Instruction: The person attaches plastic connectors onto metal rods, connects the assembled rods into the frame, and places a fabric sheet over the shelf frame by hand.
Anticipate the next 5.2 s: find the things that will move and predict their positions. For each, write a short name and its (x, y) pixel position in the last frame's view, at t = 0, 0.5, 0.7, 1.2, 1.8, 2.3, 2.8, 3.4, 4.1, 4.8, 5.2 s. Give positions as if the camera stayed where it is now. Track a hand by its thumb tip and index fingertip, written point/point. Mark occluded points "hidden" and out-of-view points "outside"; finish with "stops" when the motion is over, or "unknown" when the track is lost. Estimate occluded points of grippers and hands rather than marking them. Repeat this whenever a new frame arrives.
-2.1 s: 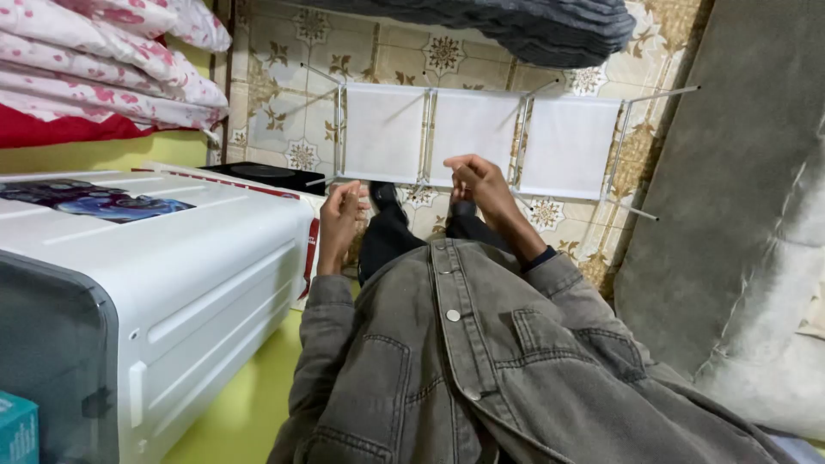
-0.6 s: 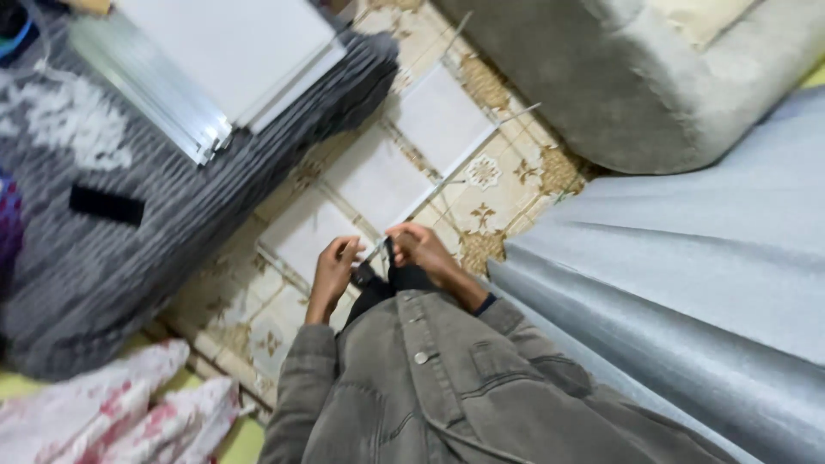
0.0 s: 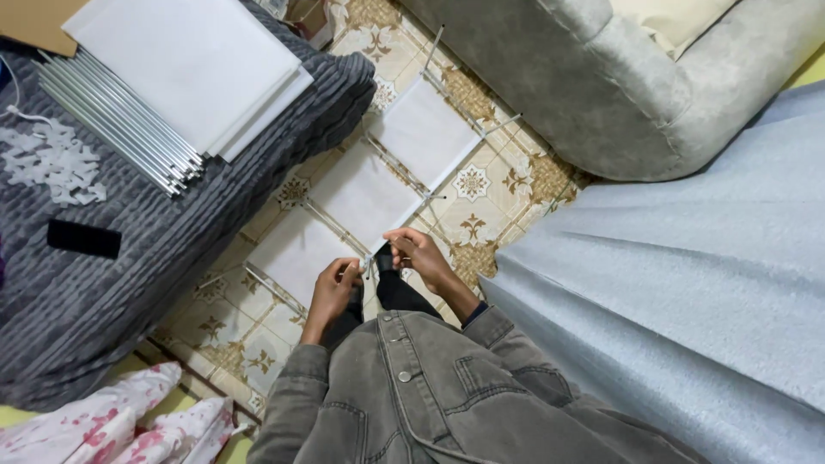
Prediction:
left hand: (355, 264)/(359, 263) (354, 277)/(359, 282) (346, 287)/(351, 289) (289, 303)/(298, 298) (307, 264)/(313, 261) (303, 258)/(308, 254) (190, 286)/(204, 280) (128, 319)/(149, 313) (107, 355)/(128, 347) (72, 393)/(92, 381) (115, 324)/(136, 320)
right hand: (395, 237)/(385, 238) (401, 241)/(392, 241) (394, 245)/(386, 245) (397, 244)/(390, 245) (405, 235)/(396, 237) (392, 228)/(383, 227) (223, 247)/(224, 243) (126, 343)/(143, 330) (139, 398)/(152, 376) (108, 394)/(113, 379) (138, 365)/(151, 352)

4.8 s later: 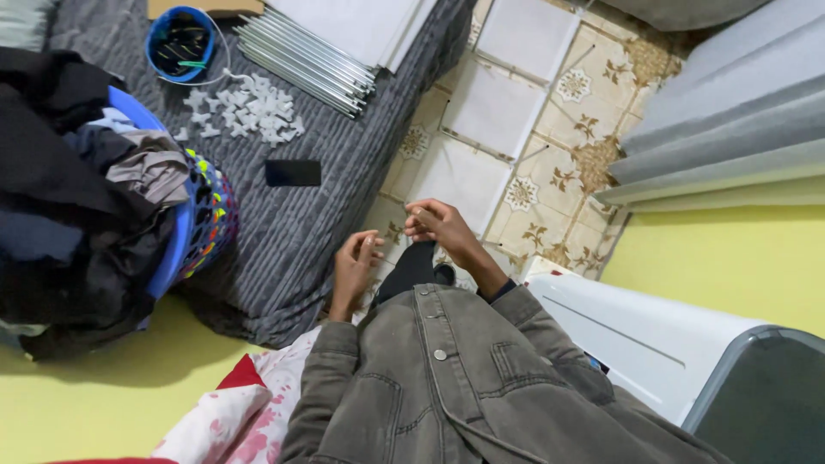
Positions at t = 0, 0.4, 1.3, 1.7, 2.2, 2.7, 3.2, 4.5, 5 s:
silver metal rod: hidden hidden hidden hidden (287, 65) (287, 65) (295, 84) (243, 37) (330, 58)
white plastic connector: hidden hidden hidden (289, 157) (298, 164) (295, 161) (310, 161) (303, 183) (307, 138)
left hand: (370, 238)/(377, 234) (377, 189)/(386, 190) (290, 153)/(278, 153) (299, 154)/(287, 151) (290, 163)/(293, 164) (284, 156)/(290, 160) (300, 159)/(307, 158) (297, 172)/(311, 173) (320, 137)/(326, 138)
right hand: (418, 208)/(408, 209) (427, 188)/(423, 190) (323, 149)/(320, 157) (369, 145)/(375, 145) (384, 135)/(383, 140) (368, 135)/(371, 137) (371, 144)/(375, 144) (345, 153)/(345, 156) (439, 143)/(434, 155)

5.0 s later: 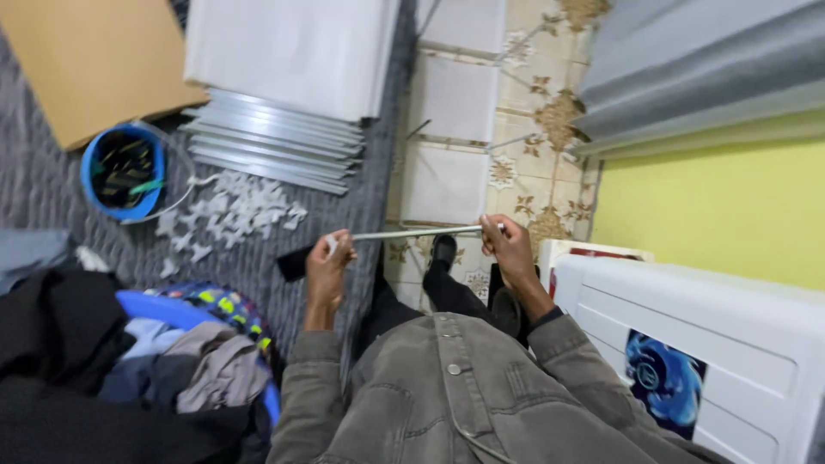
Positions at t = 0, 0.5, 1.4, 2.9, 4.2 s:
silver metal rod: (419, 232) (648, 242) (656, 181) (760, 294) (810, 276)
white plastic connector: (331, 244) (417, 239) (445, 215) (495, 206) (511, 214)
left hand: (346, 239)/(348, 233) (439, 227)/(437, 228) (469, 202)/(466, 209) (466, 177)/(509, 199) (515, 219)/(517, 194)
right hand: (485, 218)/(478, 226) (656, 184)/(640, 194) (555, 198)/(547, 194) (568, 216)/(567, 209) (573, 224)/(567, 213)

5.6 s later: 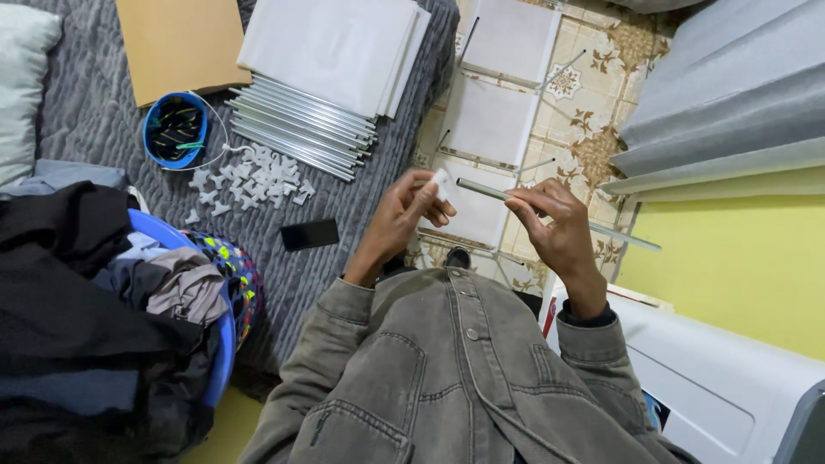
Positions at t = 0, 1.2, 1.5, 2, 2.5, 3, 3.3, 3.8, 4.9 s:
silver metal rod: (557, 215) (549, 233) (534, 243) (504, 246) (540, 244) (519, 244) (505, 260) (493, 262) (490, 249)
white plastic connector: (441, 184) (426, 195) (415, 231) (394, 244) (439, 219) (413, 244) (399, 248) (392, 254) (395, 231)
left hand: (432, 185)/(442, 184) (435, 201)/(439, 200) (421, 235)/(428, 232) (393, 235)/(404, 252) (443, 214)/(445, 233) (423, 239)/(421, 239) (411, 235)/(419, 244) (410, 204)/(424, 236) (415, 214)/(411, 229)
right hand: (506, 205)/(509, 192) (487, 221)/(491, 216) (472, 239)/(478, 237) (446, 257)/(452, 248) (473, 232)/(474, 231) (472, 253)/(485, 247) (469, 265)/(479, 260) (456, 267)/(471, 261) (467, 255)/(477, 247)

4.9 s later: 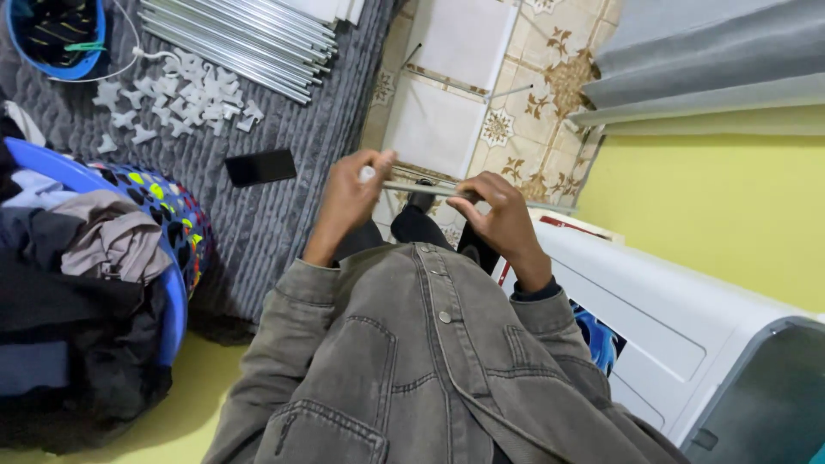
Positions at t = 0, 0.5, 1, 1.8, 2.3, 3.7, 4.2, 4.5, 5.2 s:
silver metal rod: (474, 196) (424, 169) (431, 165) (432, 165) (479, 158) (485, 174) (471, 175) (419, 175) (383, 124)
white plastic connector: (369, 175) (288, 136) (305, 126) (284, 120) (343, 151) (414, 173) (413, 189) (320, 201) (272, 109)
left hand: (393, 155)/(387, 172) (308, 99)/(319, 148) (326, 95)/(329, 139) (302, 87)/(313, 132) (342, 120)/(353, 142) (399, 137)/(422, 166) (423, 191)/(415, 194) (321, 186)/(338, 187) (258, 129)/(259, 128)
right hand: (449, 203)/(460, 194) (484, 184)/(516, 190) (496, 180)/(520, 197) (545, 177)/(548, 203) (615, 157)/(598, 163) (597, 161)/(587, 181) (570, 149)/(565, 164) (494, 133)/(492, 148) (440, 104)/(423, 122)

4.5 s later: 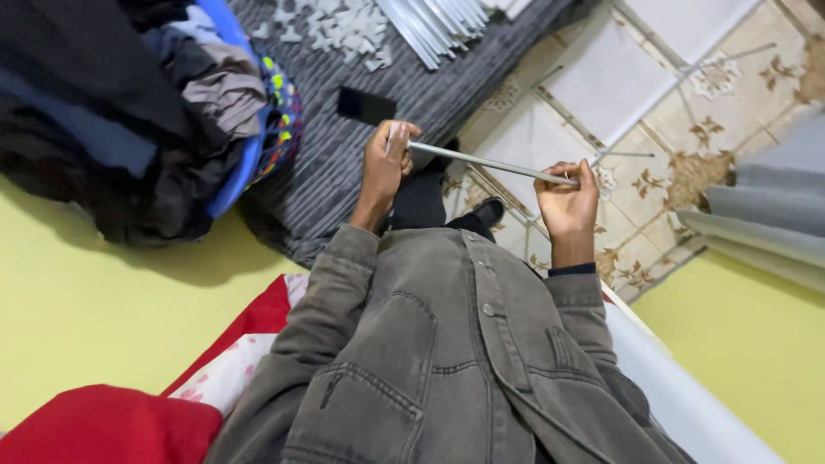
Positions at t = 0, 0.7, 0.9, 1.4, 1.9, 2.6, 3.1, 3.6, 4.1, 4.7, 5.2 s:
silver metal rod: (492, 164) (485, 108) (467, 94) (459, 75) (460, 61) (471, 80) (513, 119) (498, 97) (468, 67) (469, 75) (384, 75)
white plastic connector: (394, 137) (397, 54) (390, 43) (386, 22) outside outside (442, 17) (396, 9) (348, 0) outside (270, 22)
white plastic connector: hidden hidden hidden (360, 66) (354, 28) (485, 75) (530, 111) (565, 137) (608, 142) (601, 145) (522, 113)
left hand: (403, 123)/(416, 134) (377, 69)/(378, 70) (379, 55)/(336, 40) (365, 63)/(359, 65) (357, 37)/(351, 32) (471, 60)/(486, 73) (517, 95)/(528, 115) (494, 72)/(510, 89) (467, 46)/(480, 63) (476, 59)/(488, 73) (403, 68)/(416, 78)
right hand: (585, 164)/(576, 176) (547, 111)/(522, 120) (527, 99)/(503, 109) (516, 83)/(495, 90) (520, 74)/(497, 82) (520, 102)/(510, 102) (538, 124)/(541, 104) (561, 150)/(572, 131) (623, 156)/(614, 137) (618, 155)/(610, 145) (531, 111)/(526, 109)

